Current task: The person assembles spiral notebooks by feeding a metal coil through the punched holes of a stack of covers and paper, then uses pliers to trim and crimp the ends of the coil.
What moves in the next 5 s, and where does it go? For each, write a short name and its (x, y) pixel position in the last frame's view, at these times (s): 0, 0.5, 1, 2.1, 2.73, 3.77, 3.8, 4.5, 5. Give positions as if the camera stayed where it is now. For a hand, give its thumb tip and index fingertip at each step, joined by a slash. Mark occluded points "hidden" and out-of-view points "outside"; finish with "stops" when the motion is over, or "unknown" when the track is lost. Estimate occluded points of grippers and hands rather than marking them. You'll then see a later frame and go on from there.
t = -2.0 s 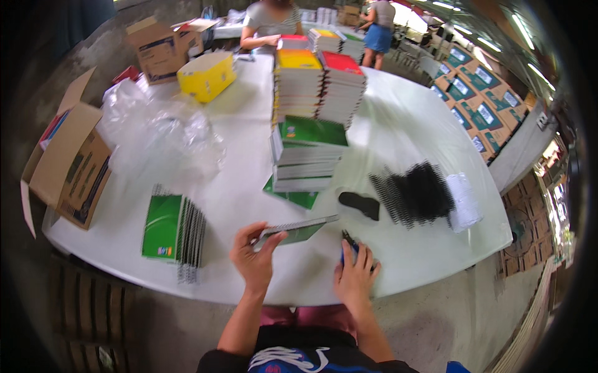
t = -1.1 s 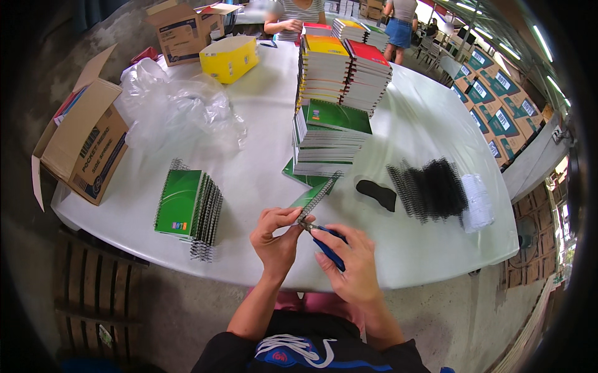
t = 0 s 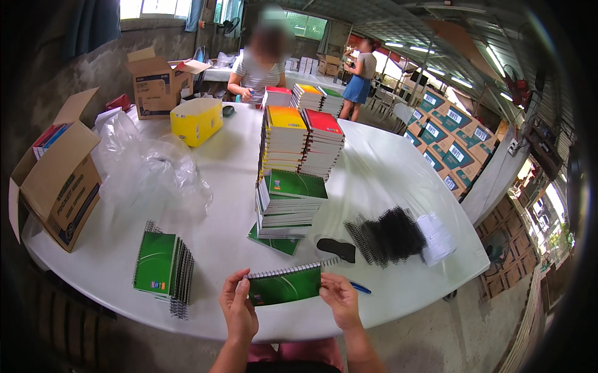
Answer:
green spiral notebook: (284, 285) (345, 293) (305, 307) (158, 264) stops
green spiral notebook: (298, 184) (298, 184) (298, 184) (298, 184) (298, 184) (299, 183) (300, 183) (291, 265) (279, 298)
left hand: (245, 280)/(245, 271) (224, 316)/(233, 278) outside/(228, 365) (137, 285)/(127, 270) (132, 273)/(139, 262) (194, 341)/(177, 321) (213, 338)/(197, 321) (297, 289)/(286, 268) (307, 302)/(284, 294)
right hand: (320, 295)/(323, 274) (431, 296)/(429, 278) (352, 276)/(336, 268) (170, 237)/(165, 212) (176, 225)/(169, 228) (313, 197)/(323, 190) (313, 198)/(321, 193) (307, 264)/(312, 263) (351, 234)/(361, 220)

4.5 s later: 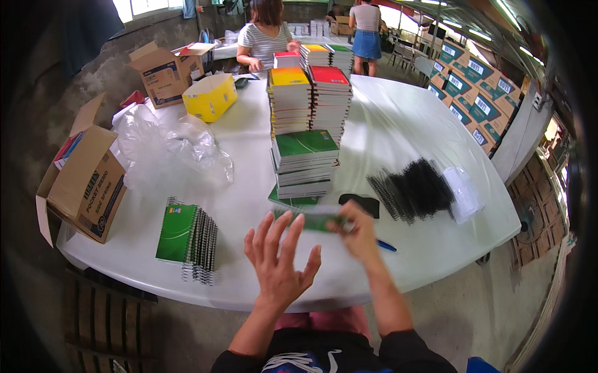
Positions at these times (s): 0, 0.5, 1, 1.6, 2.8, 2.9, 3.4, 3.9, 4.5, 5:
green spiral notebook: (313, 221) (305, 256) (302, 254) (292, 254) (289, 251) (288, 252) (287, 256) (291, 255) (292, 252) (289, 248)
black rubber pad: (360, 204) (360, 204) (360, 204) (360, 204) (360, 204) (360, 204) (360, 204) (335, 261) (341, 254) (305, 253)
black metal coil: hidden hidden hidden hidden (322, 251) (322, 250) (344, 267) (327, 263) (342, 265) (328, 261)
left hand: (314, 245)/(299, 222) (333, 261)/(308, 253) (327, 256)/(309, 249) (324, 256)/(305, 253) (322, 255)/(303, 247) (321, 253)/(301, 246) (318, 263)/(297, 251) (316, 263)/(294, 258) (318, 262)/(295, 254) (314, 257)/(285, 243)
right hand: (329, 220)/(335, 218) (380, 189)/(389, 174) (377, 189)/(384, 184) (391, 199)/(389, 189) (324, 258)/(321, 250) (325, 254)/(322, 244) (355, 222)/(352, 204) (337, 262)/(327, 256) (337, 255)/(330, 249) (318, 249)/(306, 245)

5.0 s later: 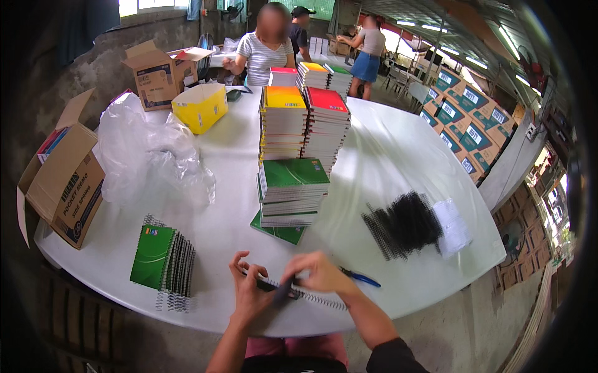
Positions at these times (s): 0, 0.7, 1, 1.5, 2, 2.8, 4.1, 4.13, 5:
green spiral notebook: (266, 283) (265, 288) (265, 293) (273, 287) (248, 268) (272, 271) (291, 289) (284, 288) (283, 278)
blue-handled pliers: (357, 277) (357, 277) (357, 277) (357, 277) (347, 288) (285, 300) (290, 291) (293, 290) (294, 294)
black rubber pad: (283, 291) (280, 269) (269, 291) (304, 240) (347, 240) stops
black metal coil: (306, 297) (299, 294) (291, 295) (285, 282) (252, 258) (283, 259) (305, 275) (305, 274) (288, 264)
left hand: (291, 292)/(262, 275) (288, 296)/(253, 275) (287, 295)/(244, 268) (276, 285)/(245, 270) (229, 272)/(217, 260) (264, 269)/(251, 262) (285, 290)/(279, 282) (284, 289)/(278, 281) (272, 279)/(263, 267)
right hand: (296, 284)/(284, 281) (290, 277)/(278, 274) (276, 281)/(266, 277) (320, 241)/(315, 233) (343, 297)/(352, 276) (289, 298)/(290, 272) (301, 287)/(286, 271) (303, 287)/(290, 269) (298, 301)/(291, 279)

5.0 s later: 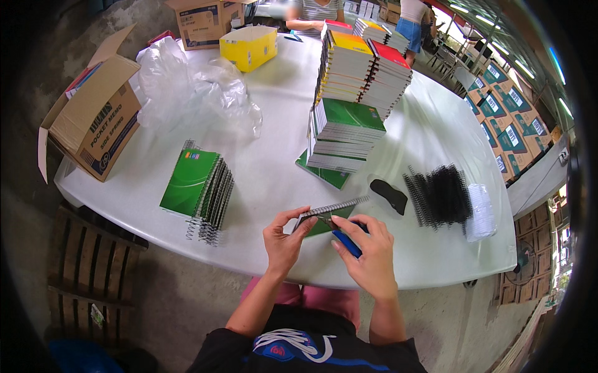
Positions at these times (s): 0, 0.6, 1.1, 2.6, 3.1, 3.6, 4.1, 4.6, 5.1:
green spiral notebook: (324, 220) (323, 212) (319, 202) (288, 205) (199, 181) (195, 183) (188, 180) stops
blue-handled pliers: (344, 234) (336, 237) (348, 237) (370, 243) stops
black metal coil: (332, 207) (331, 206) (326, 196) (287, 184) (180, 165) (176, 173) stops
left hand: (313, 220)/(306, 206) (311, 222)/(307, 207) (309, 219)/(309, 207) (254, 215)/(247, 198) (168, 198)/(160, 190) (143, 213)/(161, 182) (124, 227)/(130, 204) (195, 250)/(176, 216) (333, 172)/(292, 174)
right hand: (338, 246)/(337, 220) (330, 248)/(330, 221) (335, 249)/(341, 222) (336, 235)/(347, 208) (214, 157)/(218, 146) (217, 142)/(208, 148) (267, 133)/(276, 108) (368, 120)/(378, 118) (366, 148)/(361, 140)

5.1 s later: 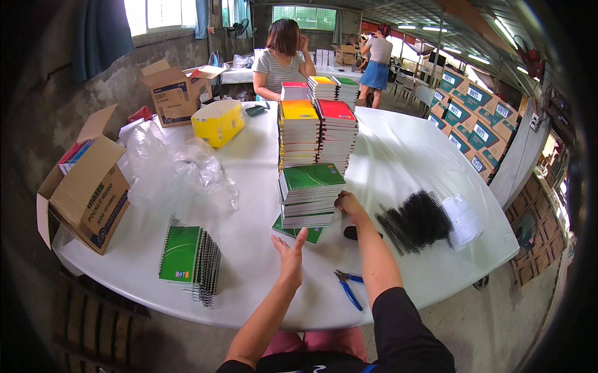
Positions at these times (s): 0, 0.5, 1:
stack of unbound green notebooks: (309, 198) (301, 210) (300, 208)
left hand: (304, 229)/(271, 238) (289, 210)/(267, 218) (291, 201)/(259, 207)
right hand: (335, 199)/(330, 193) (333, 229)/(322, 223) (310, 188)/(314, 184)

